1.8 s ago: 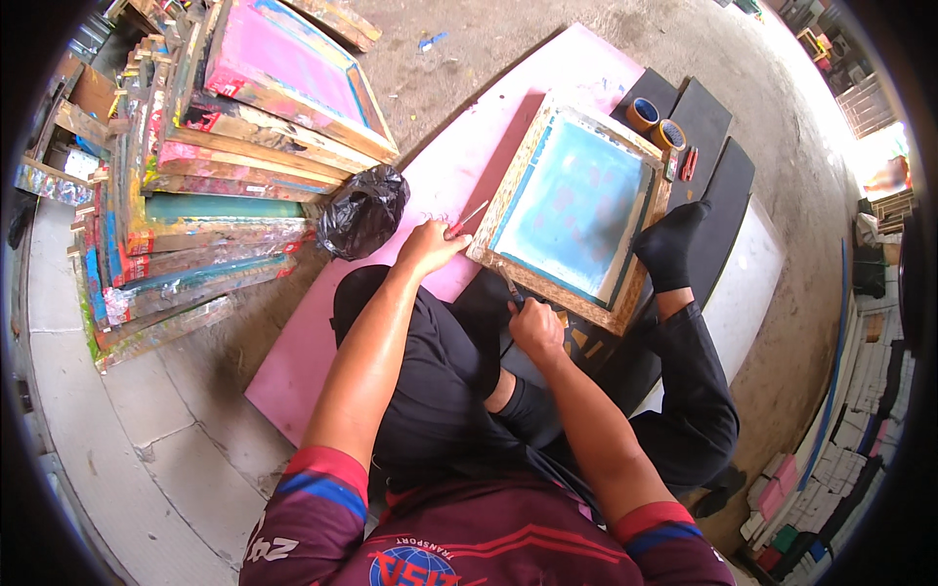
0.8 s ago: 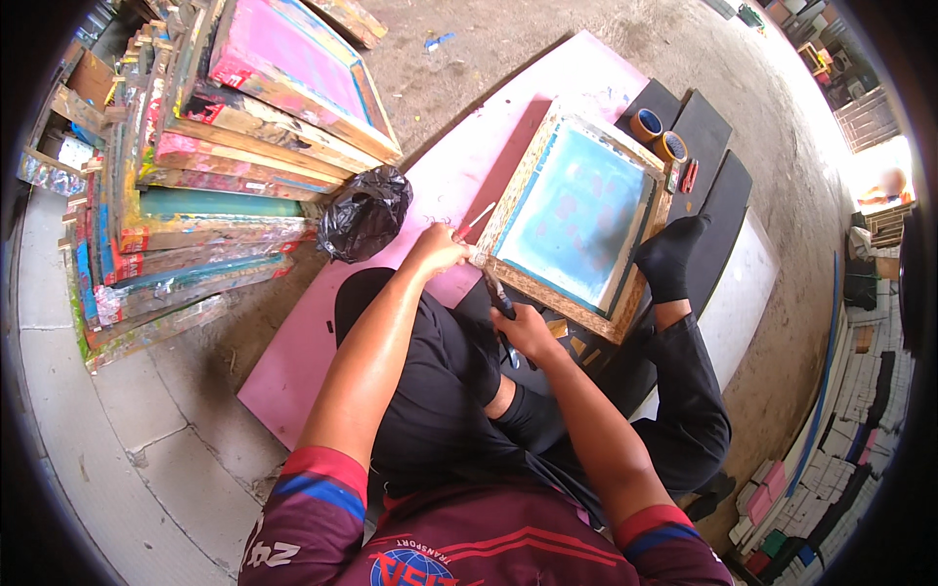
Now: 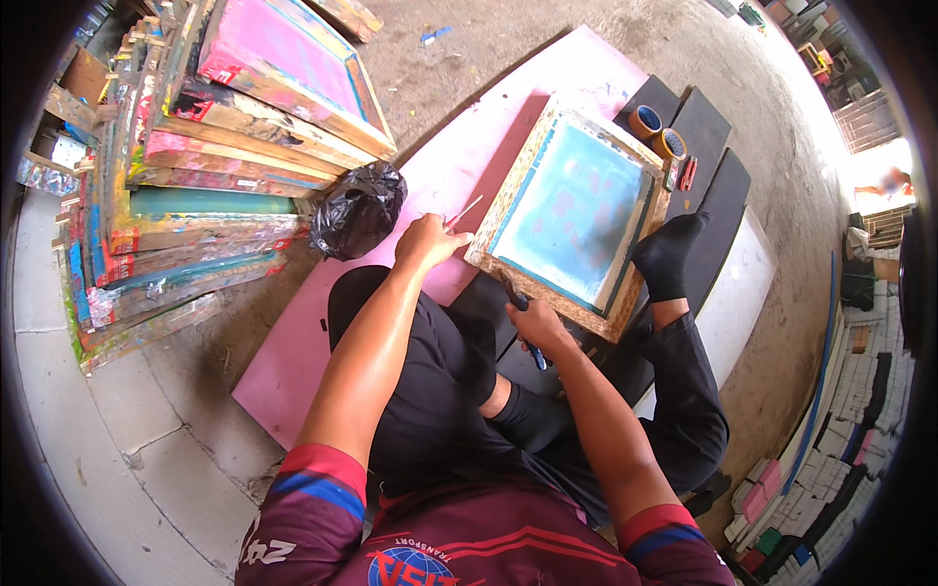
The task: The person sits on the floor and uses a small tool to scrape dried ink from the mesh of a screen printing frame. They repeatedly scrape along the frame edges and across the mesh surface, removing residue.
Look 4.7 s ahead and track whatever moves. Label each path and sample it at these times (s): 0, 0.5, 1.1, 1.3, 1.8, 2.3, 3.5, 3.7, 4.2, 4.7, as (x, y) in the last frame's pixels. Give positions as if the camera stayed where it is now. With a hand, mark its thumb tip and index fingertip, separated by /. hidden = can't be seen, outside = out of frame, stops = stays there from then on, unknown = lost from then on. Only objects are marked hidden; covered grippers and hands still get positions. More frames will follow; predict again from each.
dark-handled pliers: (520, 305) (518, 304) (502, 303) (509, 307) (524, 302) (524, 306) (466, 264) (465, 264) (470, 278) (514, 309)
red-handled screwdriver: (456, 220) (457, 221) (474, 234) (468, 223) (444, 220) (445, 221) (432, 192) (437, 192) (440, 202) (443, 205)
left hand: (469, 238)/(444, 233) (465, 241)/(447, 239) (483, 253)/(473, 259) (470, 245)/(461, 250) (443, 235)/(428, 233) (449, 238)/(431, 234) (447, 204)/(452, 213) (452, 202)/(453, 212) (454, 209)/(448, 226) (457, 214)/(445, 230)
right hand: (507, 306)/(521, 325) (509, 309)/(523, 316) (490, 317)/(487, 317) (508, 311)/(500, 316) (524, 300)/(518, 312) (513, 308)/(523, 319) (472, 260)/(456, 275) (470, 260)/(453, 279) (474, 279)/(462, 290) (514, 315)/(504, 325)

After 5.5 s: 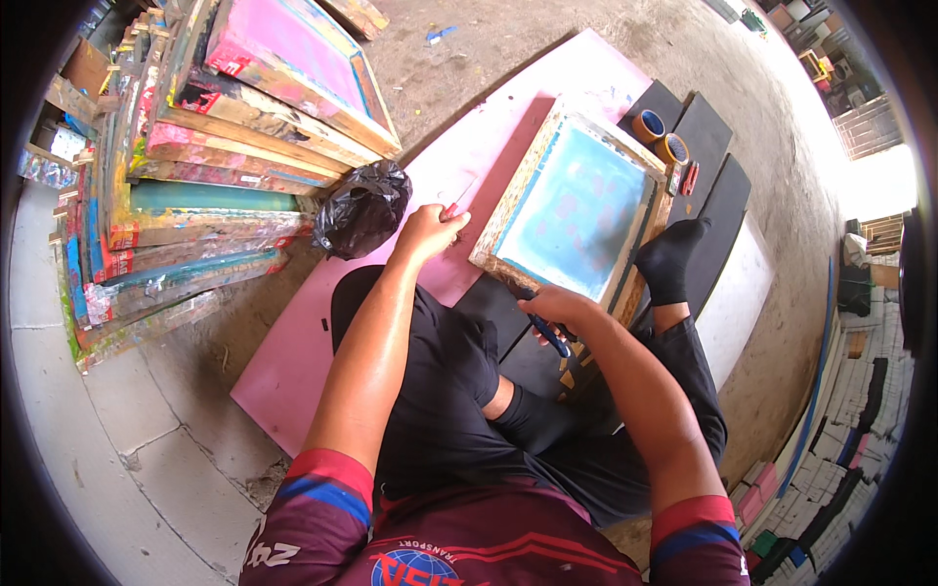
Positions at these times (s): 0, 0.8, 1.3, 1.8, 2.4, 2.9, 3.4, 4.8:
dark-handled pliers: (538, 314) (522, 308) (522, 309) (527, 299) (516, 311) (529, 308) (538, 304) (512, 305)
red-handled screwdriver: (453, 207) (461, 215) (467, 224) stops
left hand: (466, 218)/(449, 230) (471, 228)/(453, 236) (474, 238)/(456, 239) (479, 239)/(463, 238) (476, 243)/(458, 241) stops
right hand: (519, 305)/(532, 321) (517, 316)/(533, 325) (511, 313)/(524, 329) (517, 303)/(535, 316) (511, 311)/(509, 325) (525, 289)/(511, 313) (526, 289)/(524, 318) (503, 311)/(502, 321)

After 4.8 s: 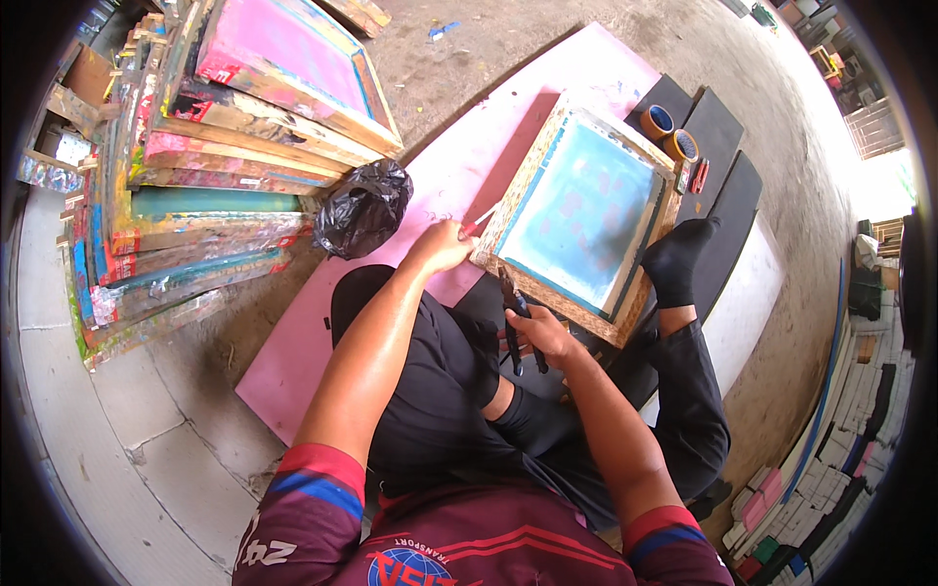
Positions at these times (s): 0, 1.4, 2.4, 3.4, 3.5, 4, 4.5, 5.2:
red-handled screwdriver: (473, 224) (488, 240) (453, 219) (486, 242) (479, 237) (461, 222) stops
left hand: (475, 242)/(461, 246) (491, 259)/(482, 264) (451, 238)/(435, 233) (491, 265)/(482, 268) (485, 260)/(477, 261) (462, 241)/(450, 234) (461, 241)/(450, 235) (469, 242)/(456, 241)
right hand: (505, 311)/(505, 320) (501, 316)/(515, 321) (513, 296)/(508, 314) (492, 312)/(504, 321) (488, 314)/(498, 323) (500, 314)/(502, 327) (508, 297)/(510, 320) (510, 306)/(526, 311)

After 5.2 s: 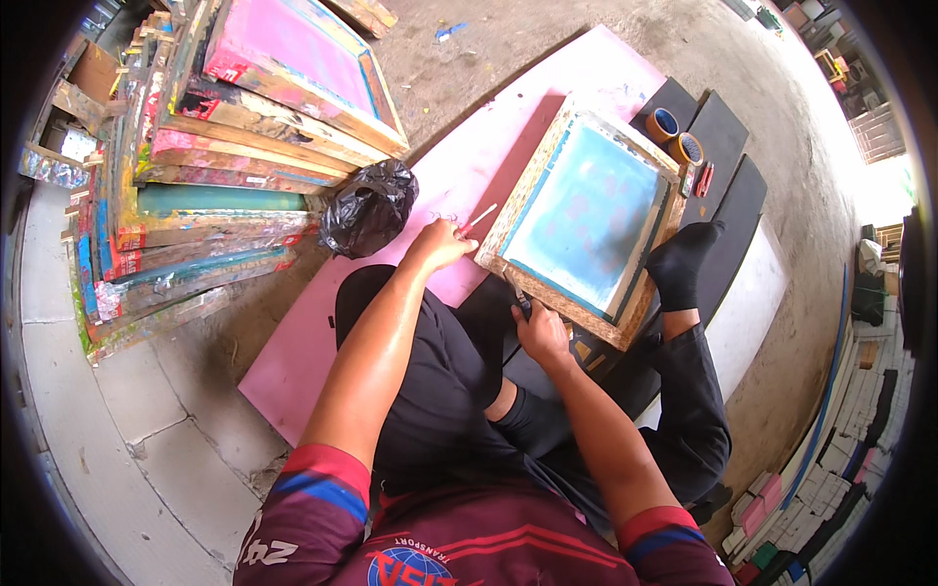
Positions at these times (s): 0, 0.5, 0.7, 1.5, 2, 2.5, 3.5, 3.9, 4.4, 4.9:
dark-handled pliers: (523, 303) (505, 300) (516, 306) (520, 299) (519, 306) (517, 305) (518, 300) (517, 300) (503, 299) (513, 301)
red-handled screwdriver: (469, 226) (482, 231) (458, 216) (457, 216) (487, 239) (485, 234) (469, 215) (470, 219) (485, 237) (484, 226)
left hand: (475, 243)/(462, 241) (488, 254)/(480, 256) (462, 234)/(449, 231) (461, 234)/(446, 230) (492, 261)/(483, 261) (491, 253)/(481, 255) (474, 230)/(456, 228) (473, 236)/(460, 234) (490, 257)/(479, 261) (487, 244)/(475, 249)
right hand: (515, 307)/(530, 312) (494, 306)/(502, 317) (505, 306)/(508, 318) (513, 302)/(529, 308) (509, 311)/(524, 315) (504, 307)/(512, 322) (508, 303)/(525, 311) (507, 302)/(522, 306) (489, 314)/(502, 314) (508, 314)/(504, 315)

